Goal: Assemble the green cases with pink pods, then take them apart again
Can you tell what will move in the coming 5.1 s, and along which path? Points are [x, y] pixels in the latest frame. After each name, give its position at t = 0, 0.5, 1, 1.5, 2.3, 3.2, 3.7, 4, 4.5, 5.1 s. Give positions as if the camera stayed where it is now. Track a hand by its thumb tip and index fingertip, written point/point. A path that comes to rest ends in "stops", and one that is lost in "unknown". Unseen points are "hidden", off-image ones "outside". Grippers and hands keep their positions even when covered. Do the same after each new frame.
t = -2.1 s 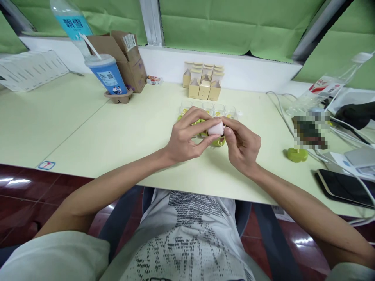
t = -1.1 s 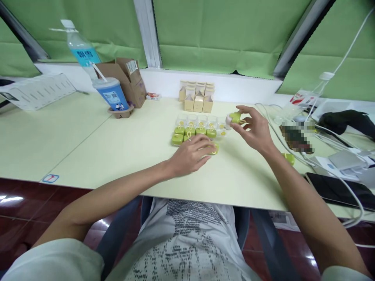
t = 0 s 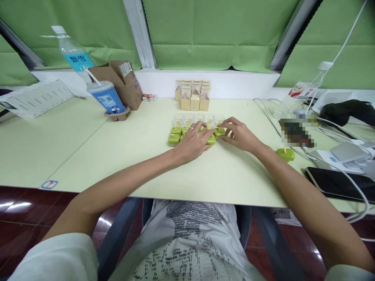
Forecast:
green case with loop: [285, 154] [285, 154] [285, 154] [199, 139] [191, 131] [194, 139] [195, 141] [194, 138] stops
pale pink pod: hidden hidden [226, 122] [230, 118] [235, 111] [202, 139] [201, 140] [202, 137] [200, 135] [198, 135]
left hand: [210, 144]/[215, 133] [210, 145]/[213, 134] [205, 146]/[211, 147] [207, 151]/[217, 137] [200, 137]/[194, 124] [207, 152]/[202, 129] [208, 152]/[202, 132] [210, 155]/[200, 130] [206, 143]/[208, 129] [206, 144]/[206, 128]
right hand: [219, 137]/[215, 129] [217, 136]/[215, 127] [262, 147]/[287, 139] [201, 150]/[199, 134] [231, 114]/[232, 104] [204, 145]/[201, 134] [203, 148]/[202, 136] [204, 145]/[204, 132] [206, 139]/[202, 126] [205, 141]/[200, 131]

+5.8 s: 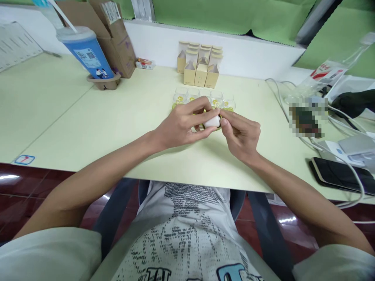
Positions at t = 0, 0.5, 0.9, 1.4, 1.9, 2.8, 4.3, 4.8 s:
green case with loop: [219, 119] [219, 117] [216, 115] [222, 109] [228, 123] stops
pale pink pod: [212, 121] [211, 117] [210, 105] [216, 106] hidden hidden hidden hidden
left hand: [217, 130]/[219, 115] [210, 115]/[204, 109] [217, 117]/[217, 100] [203, 99]/[202, 101] [168, 79]/[165, 78] [175, 84]/[175, 90] [173, 92]/[166, 92] [165, 99]/[161, 87]
right hand: [221, 120]/[208, 114] [220, 120]/[208, 110] [212, 125]/[213, 97] [218, 117]/[222, 99] [229, 130]/[223, 121] [226, 122]/[226, 113] [238, 100]/[239, 95] [235, 100]/[237, 96]

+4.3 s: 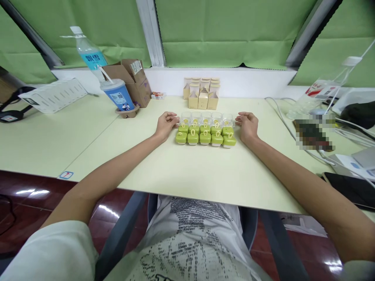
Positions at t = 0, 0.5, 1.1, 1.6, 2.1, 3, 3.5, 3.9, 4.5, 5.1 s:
green case with loop and pod: [183, 129] [183, 129] [183, 129] [184, 129] [183, 126] [186, 112] [186, 114] [185, 114] [188, 115] [188, 115]
left hand: [181, 116]/[175, 116] [174, 121]/[171, 113] [179, 118]/[177, 115] [185, 118]/[182, 120] [185, 120]/[179, 121] [186, 107]/[185, 107] [185, 108]/[184, 109] [186, 111]/[184, 111] [192, 110]/[186, 112] [186, 133]/[184, 128]
right hand: [239, 118]/[240, 114] [236, 119]/[237, 115] [233, 118]/[235, 114] [236, 118]/[237, 115] [235, 120]/[236, 115] [236, 121]/[235, 116] [235, 121]/[235, 116] [235, 120]/[235, 116] [229, 117]/[227, 112] [232, 119]/[229, 114]

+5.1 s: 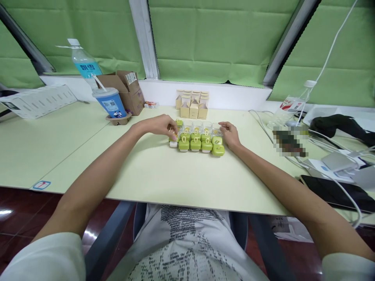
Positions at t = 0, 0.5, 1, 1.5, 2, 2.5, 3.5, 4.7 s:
green case with loop and pod: [173, 140] [173, 143] [173, 122] [176, 125] [176, 125] [176, 127] [176, 130] [175, 131]
left hand: [177, 140]/[175, 135] [176, 151]/[175, 137] [181, 128]/[177, 119] [184, 131]/[181, 124] [183, 131]/[180, 124] [184, 133]/[180, 127] [180, 129]/[175, 129] [184, 126]/[181, 127]

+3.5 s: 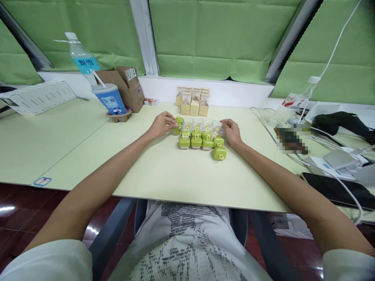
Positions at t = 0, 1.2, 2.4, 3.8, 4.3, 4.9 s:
green case with loop and pod: [186, 133] [186, 133] [185, 133] [189, 117] stops
left hand: [181, 126]/[175, 126] [184, 123]/[182, 124] [192, 131]/[190, 131] [190, 112]/[191, 114] [190, 113]/[191, 115] [191, 121]/[192, 116]

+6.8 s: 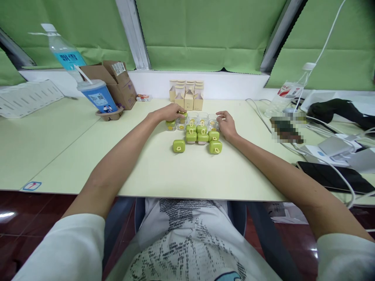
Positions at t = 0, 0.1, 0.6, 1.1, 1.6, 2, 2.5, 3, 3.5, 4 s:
green case with loop and pod: [179, 146] [179, 146] [179, 146] [179, 146] [179, 146] [177, 147] [180, 141] [180, 116] [181, 119] [181, 121]
left hand: [183, 118]/[186, 117] [183, 118]/[186, 117] [184, 120]/[186, 116] [183, 121]/[184, 117] [187, 117]/[185, 109] [190, 159]/[183, 146] [176, 145]/[178, 138] [175, 113]/[175, 111] [179, 116]/[181, 115] [179, 118]/[180, 118]

